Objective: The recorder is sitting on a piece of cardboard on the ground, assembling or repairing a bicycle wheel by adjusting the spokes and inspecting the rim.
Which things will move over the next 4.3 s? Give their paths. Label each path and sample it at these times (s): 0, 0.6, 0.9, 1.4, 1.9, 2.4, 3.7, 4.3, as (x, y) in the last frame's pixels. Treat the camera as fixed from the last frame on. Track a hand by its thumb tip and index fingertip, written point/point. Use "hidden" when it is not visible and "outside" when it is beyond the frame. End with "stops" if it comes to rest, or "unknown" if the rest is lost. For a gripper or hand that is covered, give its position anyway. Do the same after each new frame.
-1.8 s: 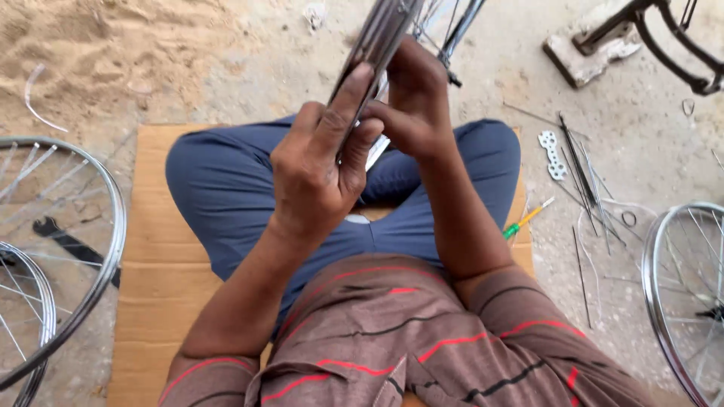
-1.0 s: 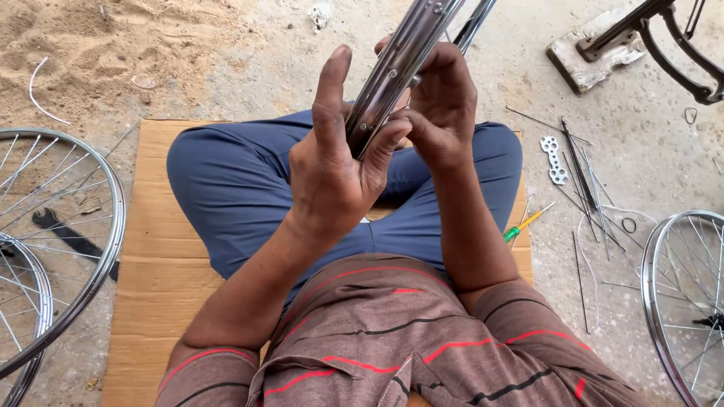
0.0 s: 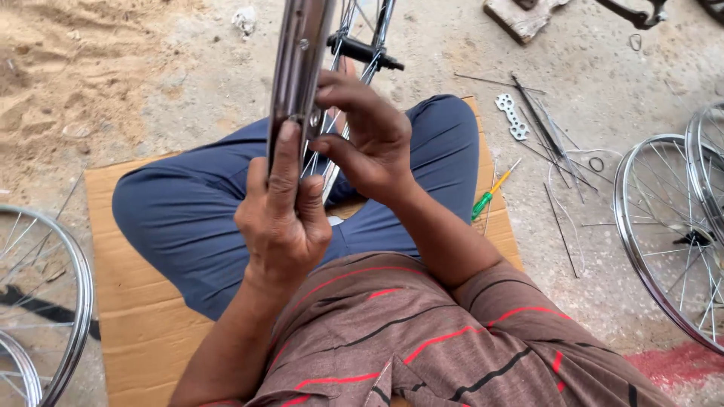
chrome spoked bicycle wheel: (322, 57) (302, 76) (301, 69) (292, 57) (311, 95) (328, 71) (310, 87) (301, 70)
round metal spoke key: (316, 118) (332, 92) (340, 80) (296, 99) hidden hidden (298, 65) (350, 80)
left hand: (316, 170)/(287, 129) (320, 171)/(247, 130) (314, 172)/(254, 131) (303, 160)/(266, 115) (371, 321)/(395, 293) (314, 176)/(288, 134) (325, 161)/(236, 114) (312, 164)/(270, 126)
right hand: (313, 111)/(312, 74) (297, 136)/(308, 78) (340, 120)/(350, 90) (320, 108)/(290, 88) (290, 140)/(270, 125) (337, 104)/(291, 98) (290, 95)/(315, 69) (340, 103)/(353, 54)

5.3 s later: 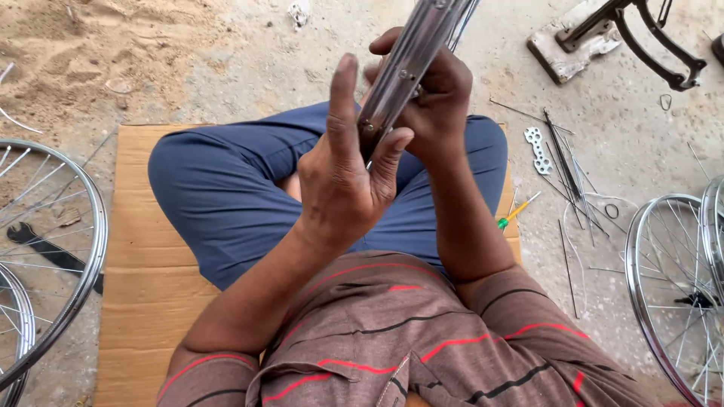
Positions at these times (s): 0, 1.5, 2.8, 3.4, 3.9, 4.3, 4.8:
chrome spoked bicycle wheel: (413, 59) (427, 63) (408, 40) (414, 52) (415, 59) (410, 34) (417, 55)
round metal spoke key: (415, 92) hidden (359, 78) (371, 75) (383, 72) (377, 77) (370, 84)
left hand: (407, 140)/(352, 72) (427, 134)/(358, 76) (386, 156)/(371, 101) (397, 157)/(308, 91) (408, 163)/(324, 99) (397, 158)/(347, 98) (402, 157)/(346, 91)
right hand: (381, 86)/(402, 41) (412, 94)/(407, 42) (352, 106)/(353, 87) (382, 118)/(378, 69) (407, 123)/(367, 73) (406, 100)/(372, 72) (371, 103)/(371, 63)

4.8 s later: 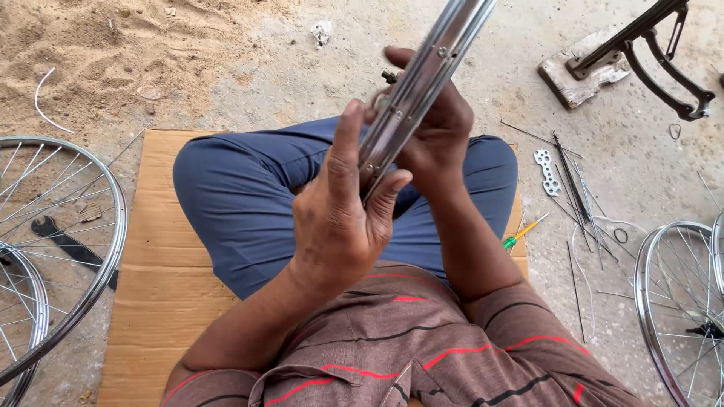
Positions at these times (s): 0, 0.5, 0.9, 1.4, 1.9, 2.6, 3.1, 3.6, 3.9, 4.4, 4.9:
chrome spoked bicycle wheel: (424, 77) (420, 77) (403, 78) (396, 81) (393, 81) (393, 91) (406, 97) (382, 92) (394, 95) (418, 94) (369, 122)
round metal spoke key: (379, 102) (384, 88) (403, 108) (362, 132) (370, 135) (390, 140) hidden hidden hidden hidden (369, 102)
left hand: (408, 172)/(357, 108) (395, 175)/(335, 116) (356, 192)/(346, 146) (347, 171)/(337, 130) (357, 173)/(346, 131) (375, 180)/(312, 130) (397, 189)/(337, 140) (384, 178)/(327, 136) (391, 183)/(336, 142) (400, 178)/(352, 128) (346, 125)/(329, 88)
right hand: (380, 119)/(381, 82) (376, 110)/(400, 75) (411, 104)/(415, 90) (367, 137)/(359, 129) (387, 140)/(363, 104) (357, 146)/(370, 109) (364, 151)/(376, 130) (368, 141)/(388, 98) (375, 142)/(378, 105) (421, 120)/(423, 82) (347, 125)/(373, 76)

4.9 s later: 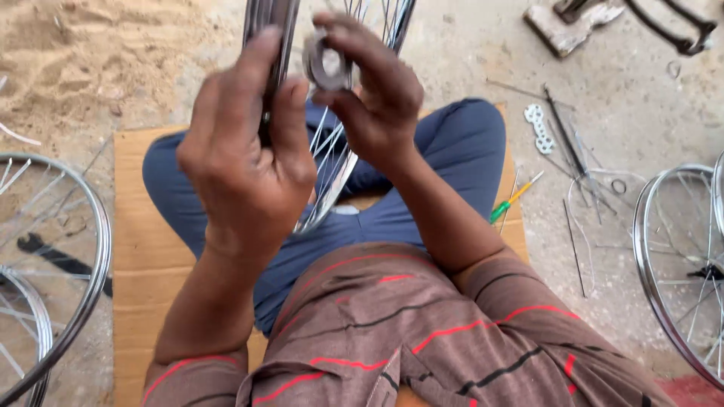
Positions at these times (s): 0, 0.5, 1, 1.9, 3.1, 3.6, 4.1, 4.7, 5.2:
chrome spoked bicycle wheel: (322, 85) (347, 50) (315, 43) (308, 41) (309, 80) (322, 149) (299, 127) (379, 90) (378, 86)
round metal spoke key: (329, 62) (311, 85) (341, 82) hidden (316, 90) hidden hidden (378, 98) (373, 88)
left hand: (297, 91)/(266, 46) (305, 113)/(283, 67) (318, 126)/(202, 71) (325, 133)/(210, 72) (307, 140)/(276, 100) (265, 140)/(260, 103) (298, 150)/(254, 104) (397, 171)/(306, 106) (386, 167)/(291, 99)
right hand: (309, 93)/(329, 30) (324, 78)/(300, 55) (287, 93)/(292, 50) (305, 107)/(305, 56) (333, 85)/(302, 49) unknown

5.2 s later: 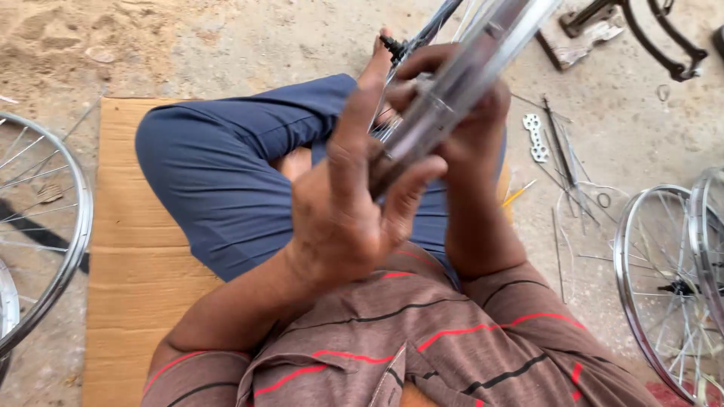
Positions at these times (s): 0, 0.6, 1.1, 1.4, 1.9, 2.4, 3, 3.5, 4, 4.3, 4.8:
chrome spoked bicycle wheel: (455, 81) (386, 98) (302, 113) (337, 86) (385, 83) (388, 73) (382, 41) (441, 48) (422, 52) (407, 61) (418, 68)
round metal spoke key: (423, 84) hidden hidden hidden (376, 64) (375, 58) (397, 64) (407, 81) (417, 99) (412, 97) (423, 102)
left hand: (440, 167)/(360, 81) (365, 161)/(355, 113) (338, 150)/(335, 106) (351, 147)/(346, 95) (369, 157)/(298, 92) (377, 154)/(310, 82) (383, 142)/(364, 84) (407, 141)/(405, 86) (397, 136)/(392, 85) (395, 141)/(337, 73) (409, 148)/(339, 87)
right hand: (409, 109)/(430, 77) (479, 86)/(487, 38) (442, 73)/(456, 22) (376, 79)/(407, 18) (349, 80)/(361, 26) (371, 137)/(377, 46) (411, 93)/(414, 49) (384, 69)/(399, 31) (383, 65)/(405, 26) (399, 113)/(407, 66) (379, 118)/(377, 65)

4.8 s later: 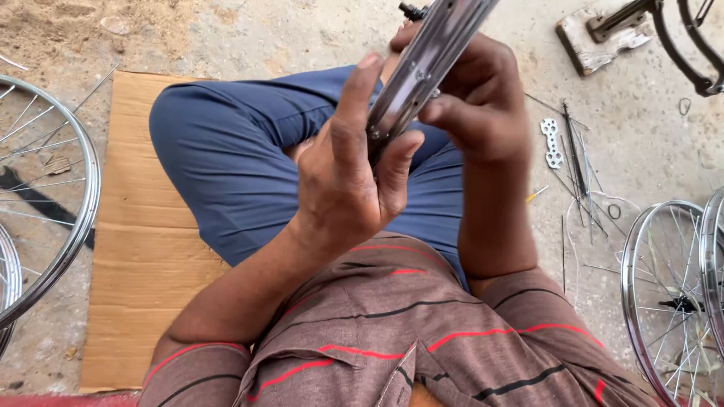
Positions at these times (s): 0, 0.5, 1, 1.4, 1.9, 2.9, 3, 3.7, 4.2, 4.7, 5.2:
chrome spoked bicycle wheel: (430, 59) (443, 47) (442, 54) (481, 12) (467, 0) (460, 51) (450, 49) (476, 56) (486, 46) (478, 40) (492, 67)
round metal spoke key: (433, 95) (448, 76) (460, 60) (437, 90) (425, 70) (406, 65) (407, 68) (412, 87) (416, 77) (478, 93) (464, 103)
left hand: (418, 140)/(350, 75) (420, 155)/(362, 83) (423, 139)/(382, 72) (401, 138)/(401, 72) (409, 133)/(410, 69) (426, 152)/(353, 74) (421, 149)/(348, 71) (430, 160)/(367, 80) (427, 158)/(371, 82) (419, 159)/(417, 100) (432, 135)/(443, 87)
right hand: (388, 110)/(388, 56) (391, 122)/(400, 66) (411, 51)/(445, 19) (444, 74)/(456, 53) (417, 88)/(413, 41) (391, 114)/(391, 75) (373, 100)/(391, 50) (421, 108)/(409, 63) (474, 71)/(450, 5) (452, 95)/(499, 40) (430, 75)/(442, 27)

